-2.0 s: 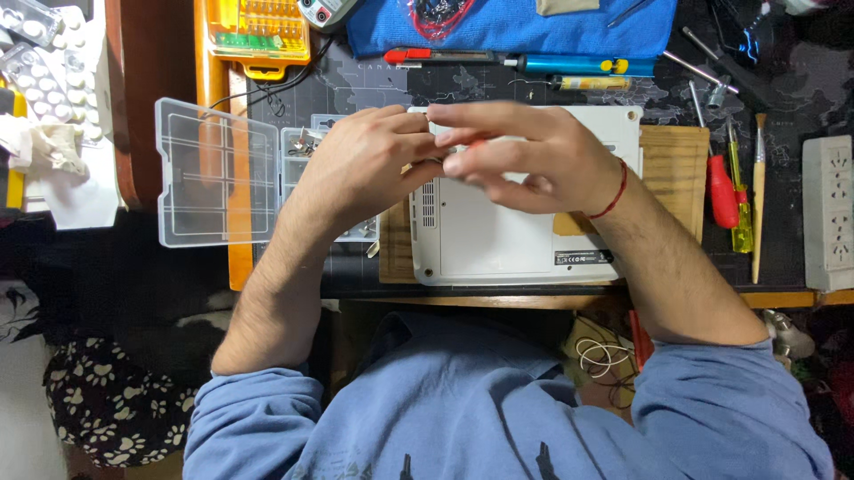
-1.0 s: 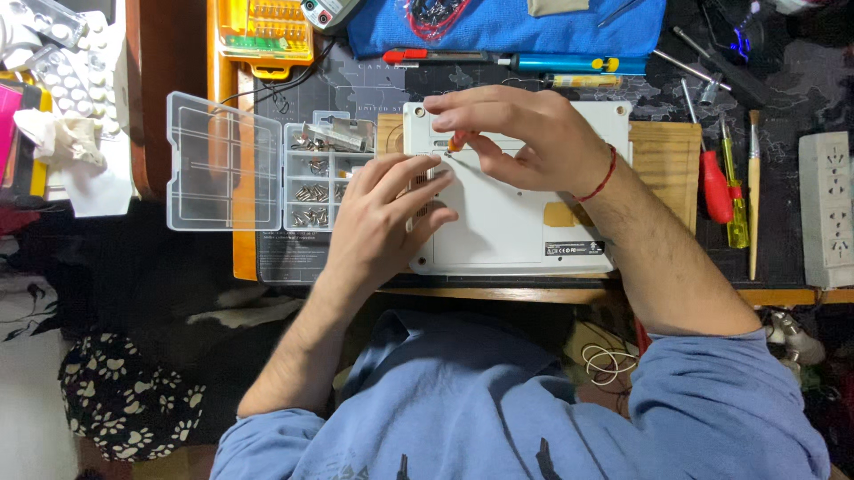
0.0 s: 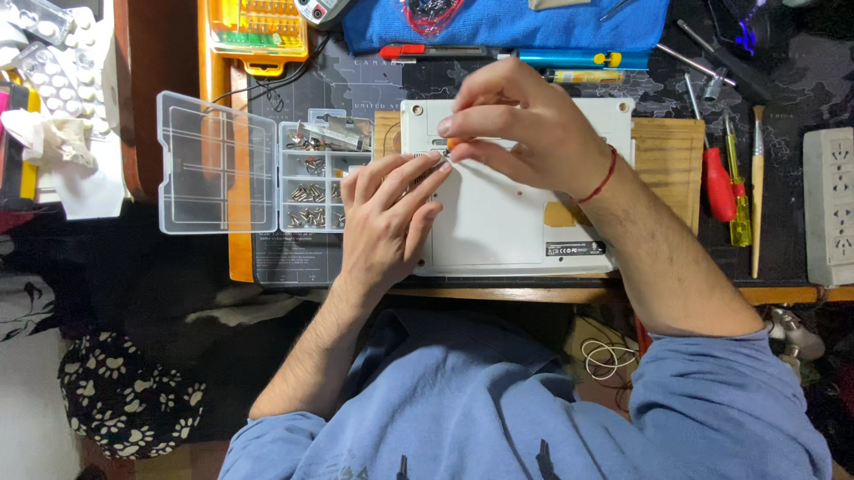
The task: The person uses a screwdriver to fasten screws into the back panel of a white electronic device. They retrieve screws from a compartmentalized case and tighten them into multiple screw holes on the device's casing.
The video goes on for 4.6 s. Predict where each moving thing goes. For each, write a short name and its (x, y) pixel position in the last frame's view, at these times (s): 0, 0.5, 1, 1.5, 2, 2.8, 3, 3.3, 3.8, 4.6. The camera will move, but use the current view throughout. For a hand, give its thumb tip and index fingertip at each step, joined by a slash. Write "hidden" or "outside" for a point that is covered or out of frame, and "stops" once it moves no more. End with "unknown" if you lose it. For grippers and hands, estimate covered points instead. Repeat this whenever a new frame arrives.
red and orange screwdriver: (456, 140) (467, 129) (471, 136) hidden hidden (479, 107) (476, 109) (488, 101) (501, 98) (505, 100)
small silver screw: (444, 153) (446, 155) (446, 155) hidden hidden (438, 130) (438, 129) (439, 132) (441, 146) (444, 148)
left hand: (436, 205)/(450, 167) (435, 202)/(448, 166) (430, 200)/(445, 172) (430, 200)/(446, 168) (433, 201)/(447, 173) (421, 154)/(423, 140) (419, 142)/(423, 126) (423, 141)/(426, 122) (442, 156)/(441, 141) (443, 158)/(444, 151)
right hand: (452, 148)/(444, 131) (466, 132)/(445, 99) (470, 141)/(451, 104) (474, 164)/(443, 170) (466, 159)/(450, 172) (463, 121)/(471, 91) (461, 121)/(475, 103) (475, 112)/(495, 80) (492, 109)/(516, 66) (497, 115)/(520, 64)

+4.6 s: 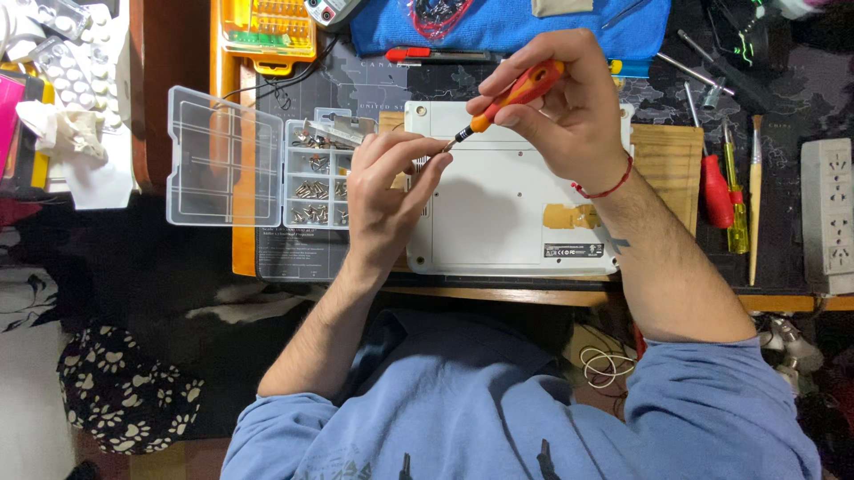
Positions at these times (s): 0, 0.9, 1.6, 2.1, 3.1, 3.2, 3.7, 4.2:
red and orange screwdriver: (507, 101) (502, 118) (502, 125) (498, 129) (495, 128) (495, 124) (481, 114) (475, 119)
left hand: (446, 158)/(447, 150) (453, 157)/(443, 154) (453, 153)/(440, 154) (450, 151)/(439, 153) (458, 159)/(439, 145) (452, 166)/(432, 145) (441, 183)/(443, 180) (439, 184)/(443, 179)
right hand: (499, 115)/(523, 67) (482, 127)/(489, 103) (476, 145)/(503, 86) (472, 151)/(485, 102) (471, 163)/(492, 102) (471, 157)/(491, 96) (464, 144)/(473, 77) (459, 145)/(463, 86)

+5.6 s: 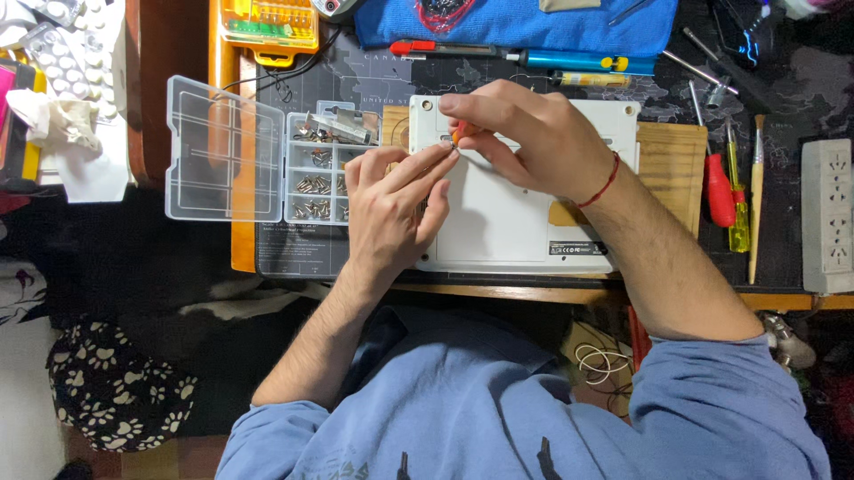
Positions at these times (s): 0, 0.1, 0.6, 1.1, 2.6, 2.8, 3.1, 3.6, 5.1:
left hand: (444, 180)/(458, 152) (443, 180)/(457, 152) (444, 180)/(458, 153) (443, 180)/(457, 152) (440, 179)/(448, 174) stops
right hand: (461, 137)/(445, 102) (460, 138)/(446, 103) (456, 134)/(445, 106) (456, 133)/(459, 101) (466, 144)/(464, 134) (466, 151)/(464, 134) (458, 157)/(465, 134) (481, 148)/(468, 130) (468, 131)/(464, 125)

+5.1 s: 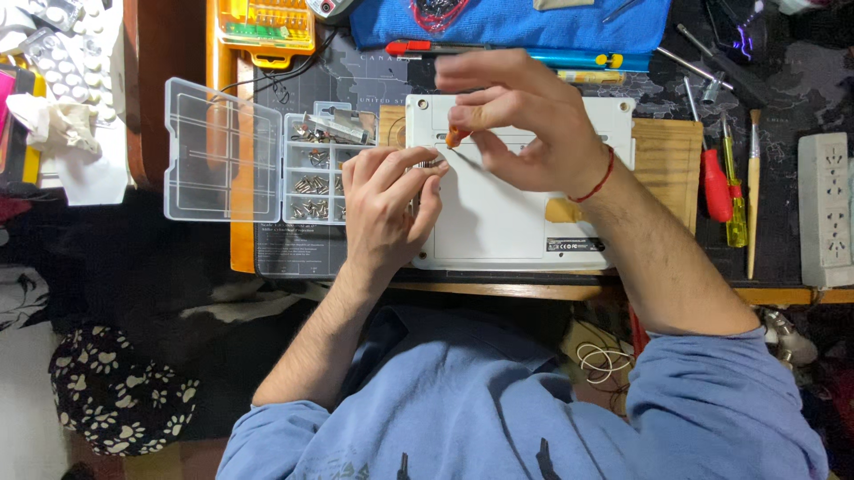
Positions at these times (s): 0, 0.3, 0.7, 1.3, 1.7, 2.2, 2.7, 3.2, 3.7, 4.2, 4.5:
right hand: (464, 129)/(459, 122) (464, 142)/(466, 116) (465, 132)/(461, 125) (459, 142)/(468, 122) (470, 129)/(465, 121) (465, 127)/(465, 124) (456, 143)/(466, 121) (463, 128)/(467, 122) (455, 143)/(465, 121) (469, 122)/(468, 117) (460, 146)/(462, 119)

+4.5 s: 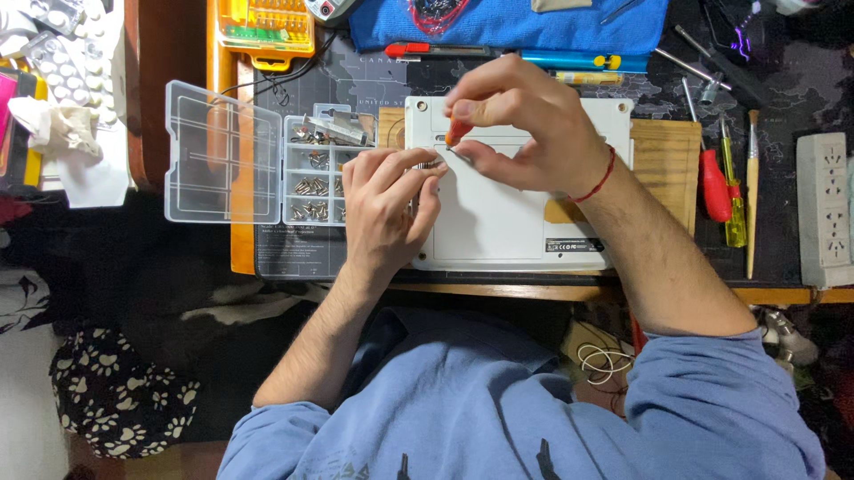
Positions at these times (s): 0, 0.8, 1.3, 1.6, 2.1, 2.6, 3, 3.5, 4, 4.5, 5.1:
red and orange screwdriver: (458, 128) (453, 125) (449, 128) (450, 128) (489, 100) (495, 93) (507, 81) (510, 73) (514, 78) (503, 92) (503, 94)
small silver screw: (448, 149) (450, 150) (448, 149) (448, 152) hidden hidden hidden hidden hidden (440, 131) (437, 139)
left hand: (432, 180)/(443, 176) (433, 180)/(444, 174) (432, 179)/(443, 175) (433, 180)/(444, 176) (455, 180)/(450, 173) (455, 174)/(455, 161) (457, 160)/(475, 158) (462, 153)/(464, 158) (433, 137)/(439, 130) (435, 136)/(438, 132) (421, 134)/(433, 116)
right hand: (457, 147)/(459, 121) (458, 130)/(454, 110) (452, 136)/(459, 117) (454, 135)/(458, 116) (485, 113)/(498, 78) (478, 107)/(503, 61) (494, 87)/(514, 35) (510, 80)/(531, 29) (524, 81)/(538, 38) (500, 98)/(515, 57) (499, 98)/(504, 68)

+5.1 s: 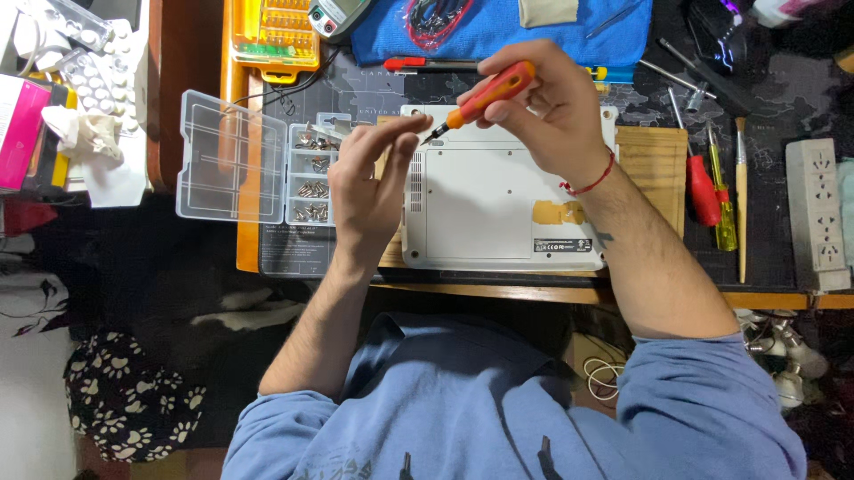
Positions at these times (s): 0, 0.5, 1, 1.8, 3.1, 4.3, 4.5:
red and orange screwdriver: (486, 97) (479, 87) (368, 92) (361, 137) (434, 105) (524, 157) (530, 159)
small silver screw: (426, 140) (434, 124) hidden hidden hidden hidden hidden
small silver screw: hidden hidden hidden hidden (394, 165) (465, 188) (466, 189)
left hand: (412, 135)/(423, 119) (342, 179)/(353, 172) (344, 202)/(350, 205) (336, 183)/(337, 167) (332, 192)/(342, 182) (457, 198)/(462, 185) (456, 197)/(460, 187)
right hand: (482, 101)/(486, 74) (477, 96)/(483, 60) (366, 105)/(365, 72) (366, 150)/(353, 126) (441, 107)/(439, 77) (533, 163)/(541, 126) (539, 169)/(549, 132)

